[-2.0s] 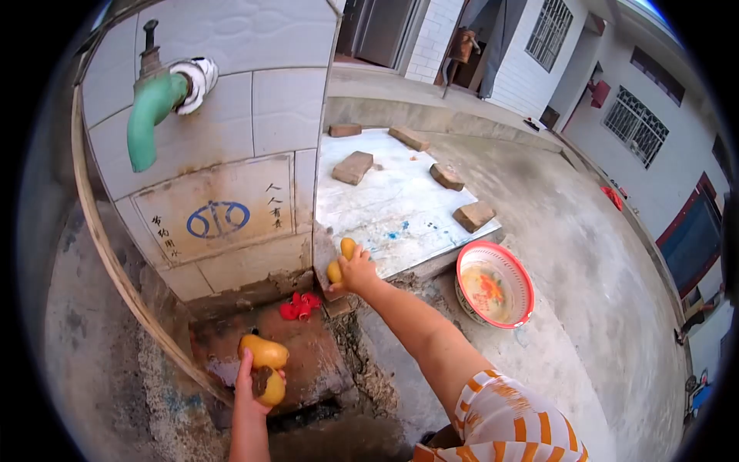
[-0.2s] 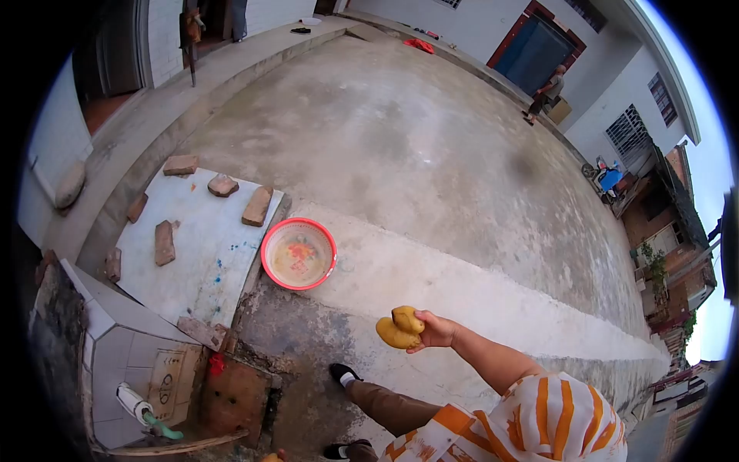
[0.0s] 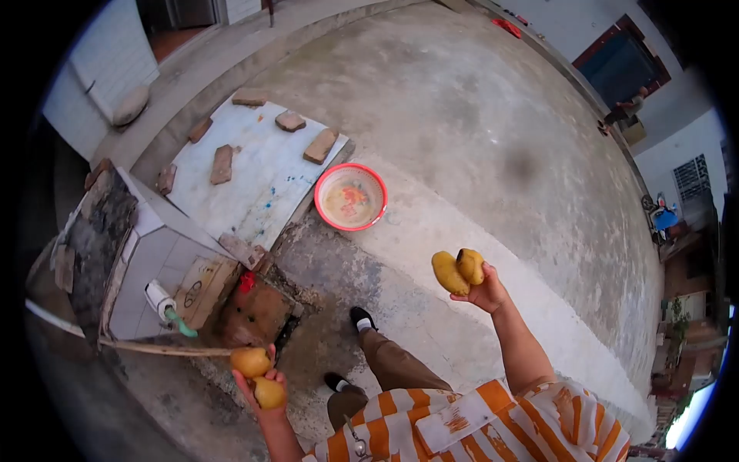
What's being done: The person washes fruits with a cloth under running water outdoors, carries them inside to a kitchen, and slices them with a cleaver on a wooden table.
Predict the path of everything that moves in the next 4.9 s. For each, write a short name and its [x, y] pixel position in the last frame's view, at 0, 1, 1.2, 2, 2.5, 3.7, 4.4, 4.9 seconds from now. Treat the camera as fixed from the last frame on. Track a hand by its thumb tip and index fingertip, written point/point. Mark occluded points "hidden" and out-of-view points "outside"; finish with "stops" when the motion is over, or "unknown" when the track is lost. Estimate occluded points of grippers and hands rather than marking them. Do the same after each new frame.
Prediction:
long yellow potato: [448, 274] hidden hidden [565, 273] [585, 200] [570, 141] [546, 76] [512, 34]
small yellow potato: [470, 266] hidden hidden [576, 274] [593, 201] [577, 143] [549, 74] [517, 33]
large plump potato with blemish: [251, 362] hidden hidden [414, 107] hidden hidden [455, 50] [423, 6]
potato with dark rotten end: [269, 392] hidden hidden [413, 123] hidden hidden [463, 56] [429, 10]

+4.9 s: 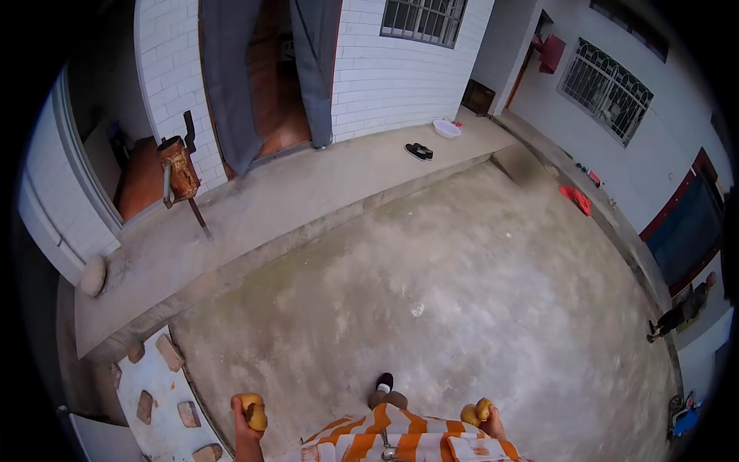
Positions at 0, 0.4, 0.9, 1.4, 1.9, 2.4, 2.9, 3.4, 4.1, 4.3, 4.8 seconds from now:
long yellow potato: [469, 415] [455, 340] [409, 250] [370, 184] [343, 140] [310, 117] [315, 105] [311, 89] [280, 59] [285, 55] [299, 48]
small yellow potato: [483, 410] [464, 330] [419, 244] [378, 179] [349, 136] [316, 112] [321, 101] [317, 86] [286, 58] [292, 53] [307, 45]
large plump potato with blemish: [251, 403] [245, 362] [229, 297] [223, 245] [221, 203] [217, 149] [226, 106] [244, 94] [264, 67] [272, 59] [281, 47]
potato with dark rotten end: [256, 419] hidden hidden hidden [228, 207] [219, 152] [232, 121] [244, 97] [261, 71] [270, 62] [277, 51]
left hand: [232, 399]/[247, 399] [233, 346]/[249, 347] [235, 217]/[246, 223] unknown
right hand: [493, 403]/[477, 403] [468, 318]/[457, 328] [421, 238]/[414, 248] unknown

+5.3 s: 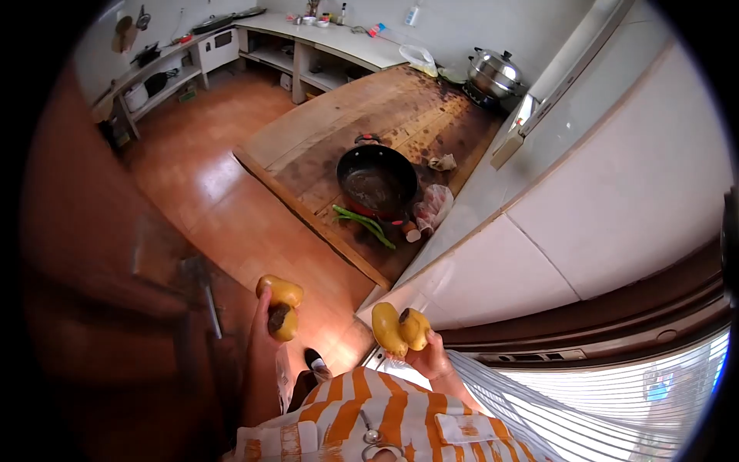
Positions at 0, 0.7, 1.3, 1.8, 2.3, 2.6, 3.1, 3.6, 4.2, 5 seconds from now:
long yellow potato: [388, 329] [349, 268] [303, 174] [318, 140] [332, 133] stops
small yellow potato: [415, 328] [367, 265] [328, 185] [308, 144] [313, 140] stops
large plump potato with blemish: [281, 291] [225, 275] [243, 179] [262, 138] [288, 124] [302, 121] [302, 123] [303, 122] [295, 130] [294, 132]
potato with dark rotten end: [283, 322] [227, 304] [239, 202] [250, 152] [275, 134] [288, 130] [285, 130] [282, 131] [274, 138] [279, 131]
left hand: [263, 291]/[280, 290] [211, 270]/[232, 273] [235, 174]/[249, 186] [259, 136]/[266, 148] [291, 124]/[292, 132] [305, 121]/[305, 127] [297, 119]/[302, 132] [296, 123]/[301, 133] [290, 132]/[294, 134] [287, 125]/[288, 130]
right hand: [432, 326]/[402, 317] [374, 258]/[358, 259] [310, 163]/[302, 168] [298, 146]/[313, 144] [307, 145]/[322, 130] [312, 147]/[324, 130] [302, 124]/[314, 120] [297, 126]/[308, 128] [291, 145]/[308, 137] [296, 148]/[309, 146]

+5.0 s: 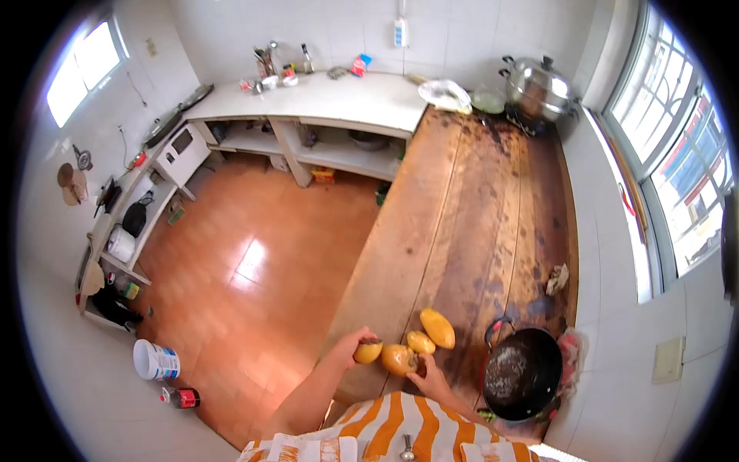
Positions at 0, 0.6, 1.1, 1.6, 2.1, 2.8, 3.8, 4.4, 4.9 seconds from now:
potato with dark rotten end: [368, 351] [384, 319] [382, 321] [378, 327] stops
left hand: [369, 329]/[374, 335] [391, 319]/[386, 309] [386, 314]/[382, 305] [357, 292]/[358, 285] [313, 260]/[315, 260] [337, 218]/[339, 220] [382, 196]/[380, 192] unknown
right hand: [410, 375]/[421, 357] [411, 381]/[423, 368] [420, 384]/[429, 372] [398, 353]/[405, 341] [346, 291]/[353, 285] [411, 219]/[415, 218] [408, 215]/[417, 225] unknown

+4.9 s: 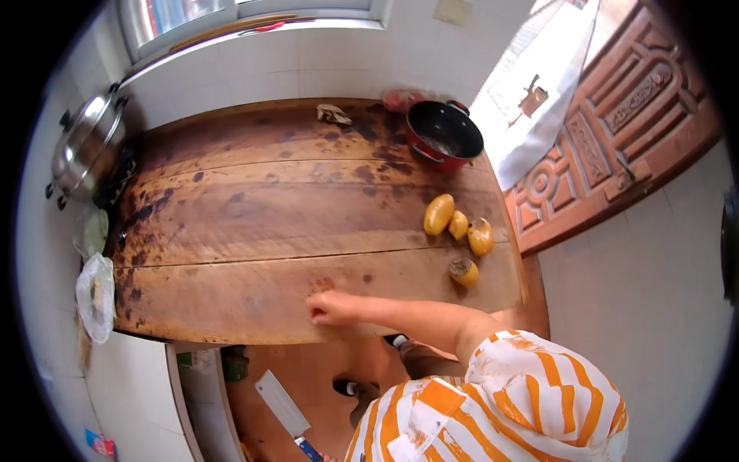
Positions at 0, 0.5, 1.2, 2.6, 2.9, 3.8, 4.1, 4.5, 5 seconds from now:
potato with dark rotten end: [463, 271] [463, 271] [461, 268] [440, 265] [442, 263] [441, 264] [441, 267] [436, 270] [433, 276]
cleaver with blue handle: [285, 409] [392, 245] [532, 202] [449, 269] [453, 264] [438, 257] [432, 255] [428, 259] [446, 254]
left hand: [322, 461]/[321, 455] [406, 339]/[403, 321] [474, 281]/[456, 253] [447, 277]/[437, 259] [451, 273]/[438, 257] [452, 274]/[439, 260] [453, 274]/[439, 261] [445, 281]/[434, 267] [441, 286]/[426, 269]
right hand: [320, 331]/[320, 325] [417, 322]/[384, 299] [533, 238]/[536, 231] [492, 283]/[487, 275] [492, 277]/[492, 273] [480, 274]/[479, 270] [471, 271]/[470, 268] [467, 272]/[465, 268] [484, 274]/[486, 272]

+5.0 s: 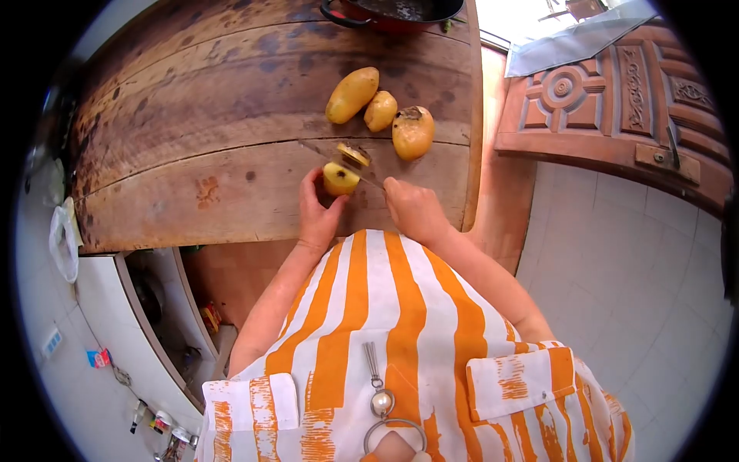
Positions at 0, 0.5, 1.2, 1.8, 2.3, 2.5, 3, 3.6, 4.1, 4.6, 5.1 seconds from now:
potato with dark rotten end: [339, 179] [335, 175] [330, 172] stops
cleaver with blue handle: [341, 163] [320, 179] [306, 167] [297, 154] [306, 150] [334, 120] [303, 172] [303, 150] [308, 156] [302, 163] [302, 155]
left hand: [342, 197]/[324, 172] [329, 188]/[317, 164] [329, 184]/[320, 165] [329, 182]/[320, 169] [330, 183]/[317, 167] [330, 185]/[319, 166] stops
right hand: [393, 200]/[395, 198] [373, 203]/[372, 202] [359, 193]/[359, 190] [352, 185]/[351, 181] [351, 182]/[354, 177] [358, 166]/[363, 165] [356, 193]/[358, 193] [347, 177]/[350, 175] [354, 188]/[356, 185] [349, 190]/[352, 186] [345, 188]/[349, 183]

